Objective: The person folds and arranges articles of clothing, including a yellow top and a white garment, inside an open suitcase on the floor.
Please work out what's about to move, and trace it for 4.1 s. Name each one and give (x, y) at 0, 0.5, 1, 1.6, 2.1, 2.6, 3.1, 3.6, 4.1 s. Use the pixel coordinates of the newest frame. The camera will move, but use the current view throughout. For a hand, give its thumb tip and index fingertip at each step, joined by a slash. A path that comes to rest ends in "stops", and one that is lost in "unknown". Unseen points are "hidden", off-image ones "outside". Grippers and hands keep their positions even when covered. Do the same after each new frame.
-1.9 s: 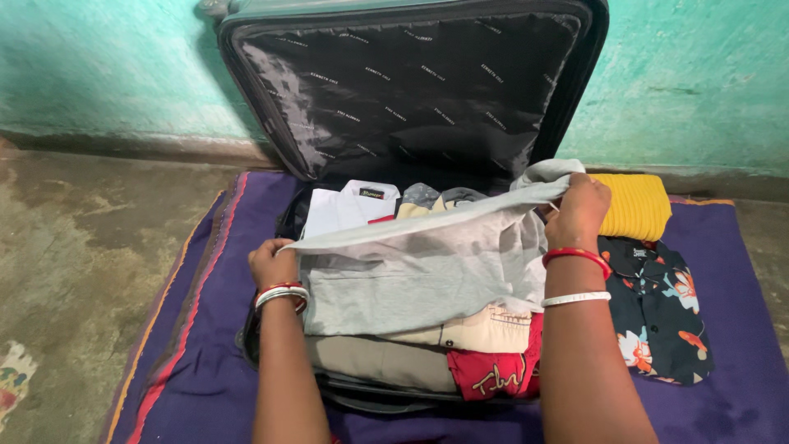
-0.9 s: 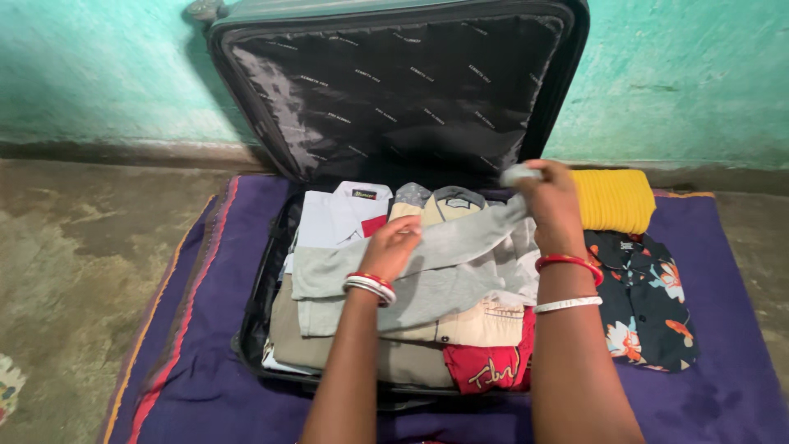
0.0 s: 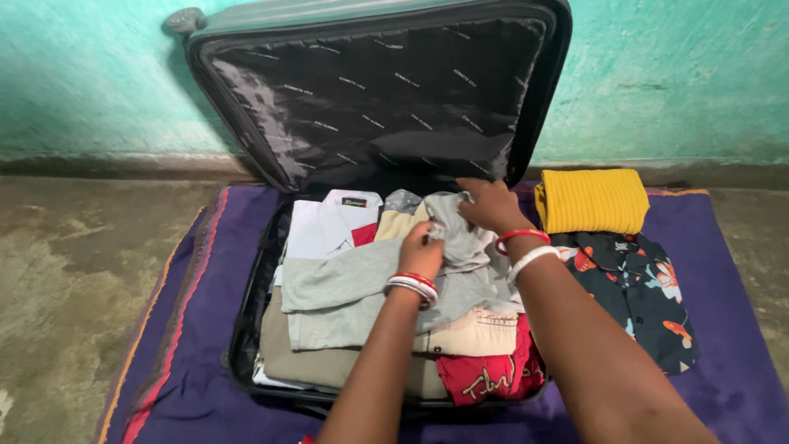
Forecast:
light grey long-sleeved printed shirt: (441, 281) (442, 269) (437, 268) (450, 270) (456, 268) (442, 269) (434, 270) (436, 275) (437, 280)
left hand: (441, 242)/(440, 229) (428, 205)/(432, 190) (428, 198)/(430, 179) (459, 214)/(447, 204) (481, 239)/(436, 197) (440, 229)/(423, 197) (434, 229)/(418, 189) (441, 261)/(441, 236) (447, 265)/(448, 248)
right hand: (461, 206)/(460, 182) (481, 183)/(476, 173) (500, 176)/(493, 171) (548, 181)/(544, 167) (554, 199)/(544, 190) (565, 194)/(557, 198) (562, 190)/(557, 175) (539, 228)/(532, 215) (534, 239)/(543, 243)

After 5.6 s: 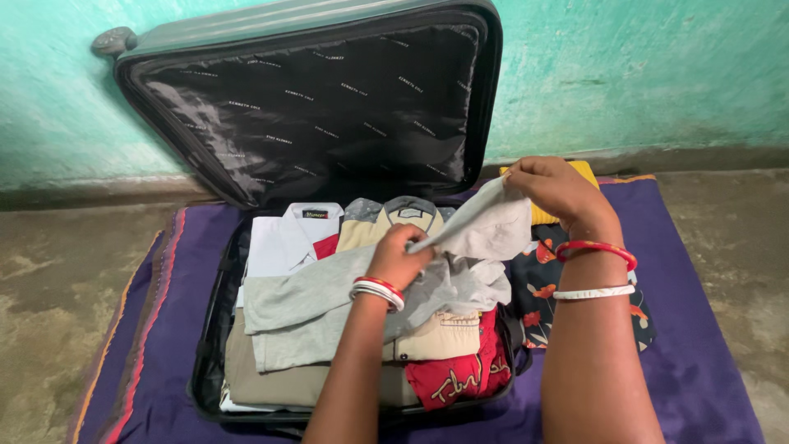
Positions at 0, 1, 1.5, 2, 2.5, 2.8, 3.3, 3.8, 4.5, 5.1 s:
light grey long-sleeved printed shirt: (409, 286) (395, 285) (386, 281) (376, 283) (379, 284) (372, 286) (375, 287) (380, 283) (379, 282) (370, 284)
left hand: (438, 255)/(426, 246) (386, 240)/(380, 228) (369, 237)/(365, 232) (453, 252)/(447, 254) (480, 267)/(479, 259) (479, 261)/(481, 258) (482, 253)/(478, 242) (475, 242)/(466, 235) (487, 226)/(490, 220) (442, 232)/(448, 224)
right hand: (511, 178)/(508, 189) (483, 222)/(493, 213) (481, 198)/(486, 184) (490, 231)/(482, 233) (495, 237)/(485, 242) (504, 265)/(488, 255) (516, 254)/(525, 249) (531, 240)/(538, 239) (526, 251)/(522, 244) (511, 225)/(512, 221)

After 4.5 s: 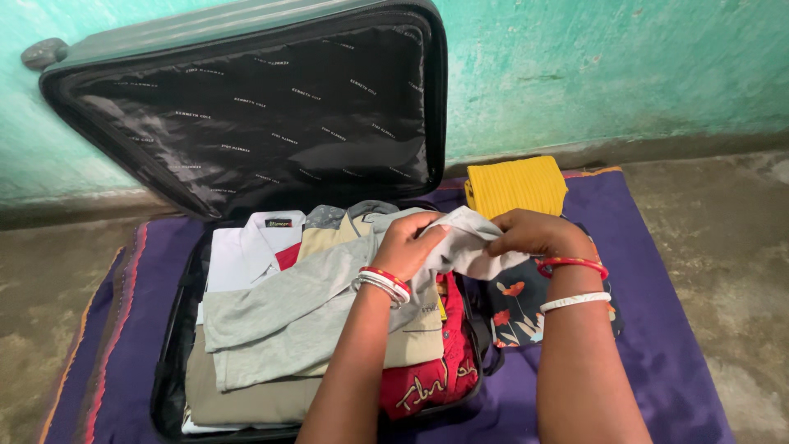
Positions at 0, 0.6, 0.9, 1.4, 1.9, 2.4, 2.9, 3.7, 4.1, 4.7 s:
light grey long-sleeved printed shirt: (343, 291) (336, 293) (334, 292) (333, 293) (325, 294) (341, 296) (349, 298) (363, 292) (352, 295) (334, 296)
left hand: (447, 229)/(451, 223) (407, 237)/(412, 228) (402, 248)/(415, 241) (406, 244)/(421, 237) (384, 242)/(387, 217) (302, 273)/(293, 263) (268, 309)/(246, 295) (240, 342)/(219, 353) (226, 334)/(226, 330) (161, 324)/(160, 316)
right hand: (489, 252)/(486, 244) (475, 226)/(476, 222) (488, 239)/(482, 241) (464, 237)/(462, 233) (449, 242)/(447, 231) (440, 229)/(434, 217) (388, 255)/(386, 248) (292, 288)/(291, 282) (270, 319)/(270, 305) (230, 323)/(230, 318)

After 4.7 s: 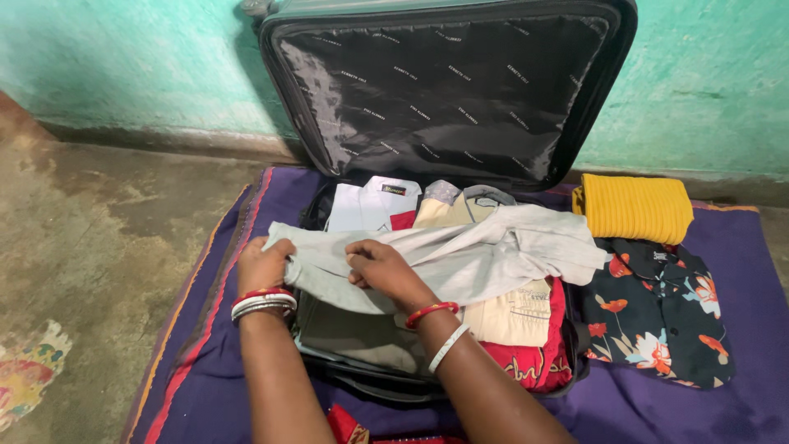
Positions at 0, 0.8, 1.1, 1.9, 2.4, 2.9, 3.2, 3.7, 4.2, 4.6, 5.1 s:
light grey long-sleeved printed shirt: (438, 259) (496, 250) (443, 270) (437, 247) (421, 264) (417, 267) (420, 266) stops
left hand: (292, 245)/(289, 239) (418, 252)/(418, 244) (371, 257)/(359, 261) (313, 219)/(320, 219) (315, 240)/(314, 246) (315, 240)/(318, 243) (312, 240)/(315, 243) (318, 240)/(319, 244) (315, 239)/(316, 241) (320, 243)/(320, 246) (321, 244)/(320, 246)
right hand: (350, 258)/(346, 254) (445, 221)/(438, 228) (432, 239)/(440, 227) (364, 254)/(367, 242) (466, 223)/(459, 216) (497, 219)/(487, 212) (504, 231)/(501, 223) (514, 219)/(521, 214) (521, 225)/(522, 219) (518, 244)/(513, 239) (521, 240)/(515, 229)

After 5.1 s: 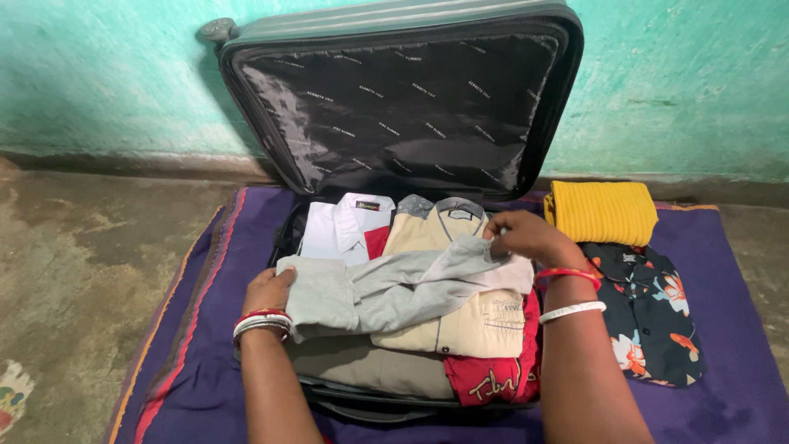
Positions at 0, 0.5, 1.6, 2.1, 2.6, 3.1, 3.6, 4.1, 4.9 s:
light grey long-sleeved printed shirt: (399, 286) (399, 286) (380, 272) (385, 270) (408, 266) (422, 265) (418, 262) (429, 252) (429, 250)
left hand: (294, 267)/(293, 269) (295, 267)/(295, 269) (269, 256)/(273, 250) (294, 241)/(291, 232) (378, 223)/(365, 209) (395, 236)/(395, 219) (370, 269)/(350, 268) (366, 251)/(362, 255) (373, 268)/(369, 273)
right hand: (493, 253)/(486, 242) (494, 257)/(482, 244) (466, 233)/(462, 226) (430, 238)/(428, 226) (409, 232)/(402, 236) (426, 221)/(417, 233) (435, 245)/(447, 217) (399, 303)/(400, 295) (381, 299)/(378, 282)

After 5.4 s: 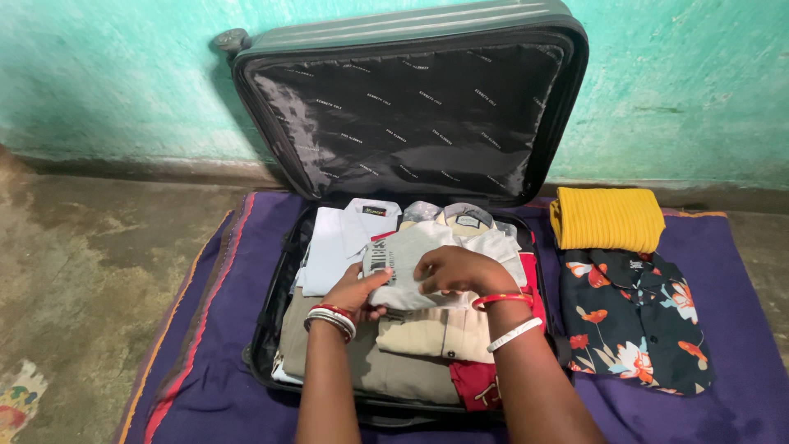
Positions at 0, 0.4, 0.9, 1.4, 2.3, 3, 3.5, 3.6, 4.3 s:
light grey long-sleeved printed shirt: (419, 263) (399, 257) (389, 256) (440, 247) (431, 262) (432, 279) (431, 276) (427, 276) (419, 271)
left hand: (388, 273)/(377, 270) (360, 256)/(356, 239) (363, 239)/(354, 220) (470, 255)/(449, 207) (408, 249)/(398, 231) (392, 259)/(381, 246) (385, 255)/(378, 273) (390, 258)/(388, 279) (363, 244)/(367, 249)
right hand: (425, 291)/(422, 281) (421, 260)/(419, 258) (408, 237)/(406, 243) (491, 193)/(459, 218) (456, 261)/(452, 262) (442, 235)/(443, 232) (438, 226)/(443, 230) (433, 227)/(438, 231) (447, 224)/(447, 228)

